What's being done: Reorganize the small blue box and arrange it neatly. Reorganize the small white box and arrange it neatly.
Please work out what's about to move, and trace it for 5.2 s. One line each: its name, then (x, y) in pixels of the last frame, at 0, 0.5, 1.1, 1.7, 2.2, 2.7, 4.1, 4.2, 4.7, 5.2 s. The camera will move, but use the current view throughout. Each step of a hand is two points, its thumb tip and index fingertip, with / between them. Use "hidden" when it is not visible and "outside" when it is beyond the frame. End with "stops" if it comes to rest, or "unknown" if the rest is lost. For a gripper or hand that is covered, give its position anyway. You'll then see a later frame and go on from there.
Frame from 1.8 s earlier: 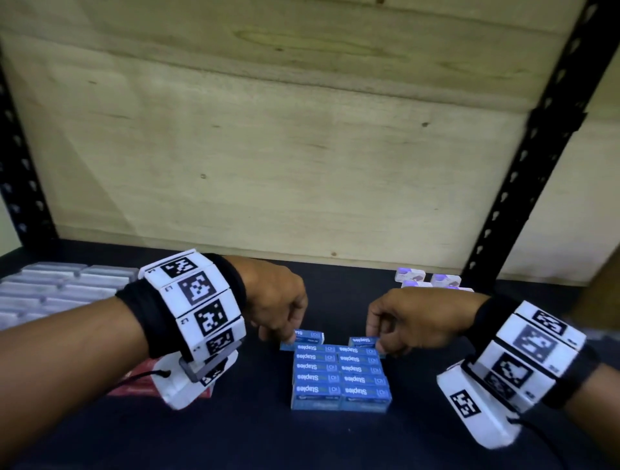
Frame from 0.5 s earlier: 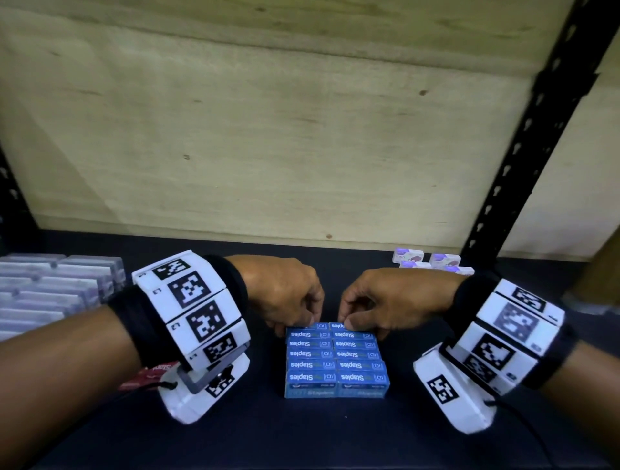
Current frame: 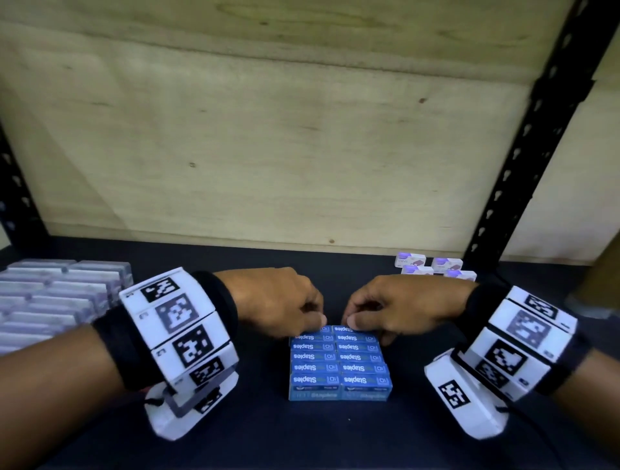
small blue staples box: (313, 330) (311, 330) (296, 323) stops
small blue staples box: (354, 330) (354, 330) (334, 327) stops
small white and purple box: hidden hidden hidden (437, 290) (438, 292) (445, 310) (452, 370) stops
small white and purple box: hidden hidden hidden (472, 293) (472, 294) (478, 305) (494, 372) stops
left hand: (331, 326)/(322, 327) (307, 391)/(305, 336) (326, 357)/(319, 297) (432, 291)/(418, 274) (424, 284)/(414, 282) (429, 300)/(429, 301) (450, 365)/(425, 354) (451, 365)/(427, 353) (455, 342)/(425, 335) (410, 273)/(401, 252)
right hand: (346, 324)/(344, 330) (379, 394)/(353, 332) (375, 352)/(359, 296) (489, 300)/(478, 277) (486, 295)/(482, 279) (492, 305)/(491, 299) (506, 376)/(507, 365) (506, 376)/(505, 365) (498, 336)/(497, 323) (475, 287)/(467, 266)

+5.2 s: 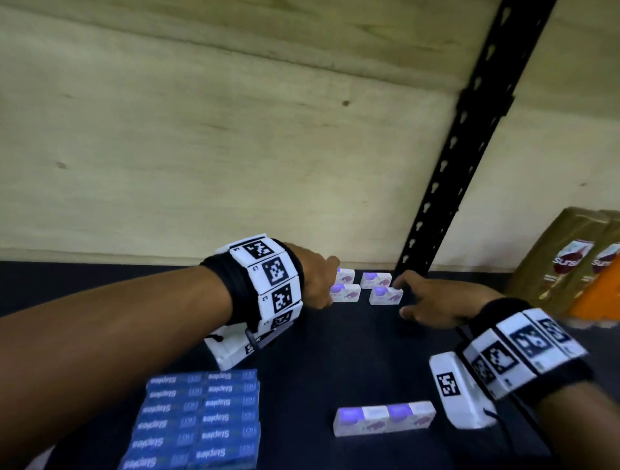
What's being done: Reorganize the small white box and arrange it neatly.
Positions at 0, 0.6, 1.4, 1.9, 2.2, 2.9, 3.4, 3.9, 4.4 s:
small white and purple box: (345, 293) (349, 292) (342, 307) (343, 376) (343, 398) (360, 399) (373, 398) (358, 401) (358, 401)
small white and purple box: (386, 296) (385, 296) (390, 310) (414, 374) (424, 397) (416, 398) (406, 398) stops
left hand: (331, 298)/(326, 271) (335, 287)/(335, 278) (326, 304)/(323, 297) (327, 372)/(319, 359) (334, 400)/(320, 385) (360, 434)/(349, 392) (371, 427)/(355, 398) (367, 330)/(330, 327) (331, 271)/(330, 249)
right hand: (398, 309)/(393, 284) (391, 297)/(386, 285) (399, 310)/(399, 312) (422, 375)/(417, 369) (435, 403)/(430, 396) (416, 432)/(395, 396) (408, 429)/(380, 396) (405, 327)/(403, 312) (386, 293)/(382, 260)

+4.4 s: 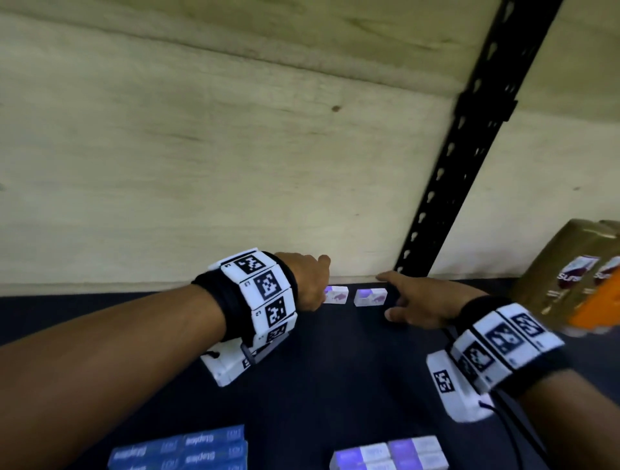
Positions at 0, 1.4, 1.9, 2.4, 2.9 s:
small white and purple box: (335, 295) (332, 405) (337, 455) (358, 446) (370, 447)
small white and purple box: (370, 297) (416, 404) (430, 438) (415, 436) (413, 438)
left hand: (323, 293)/(321, 266) (324, 399)/(312, 389) (323, 447)/(320, 438) (356, 430)/(352, 433) outside/(358, 438)
right hand: (383, 314)/(377, 275) (420, 400)/(416, 394) (441, 434)/(434, 442) (423, 427)/(417, 435) (415, 466)/(390, 426)

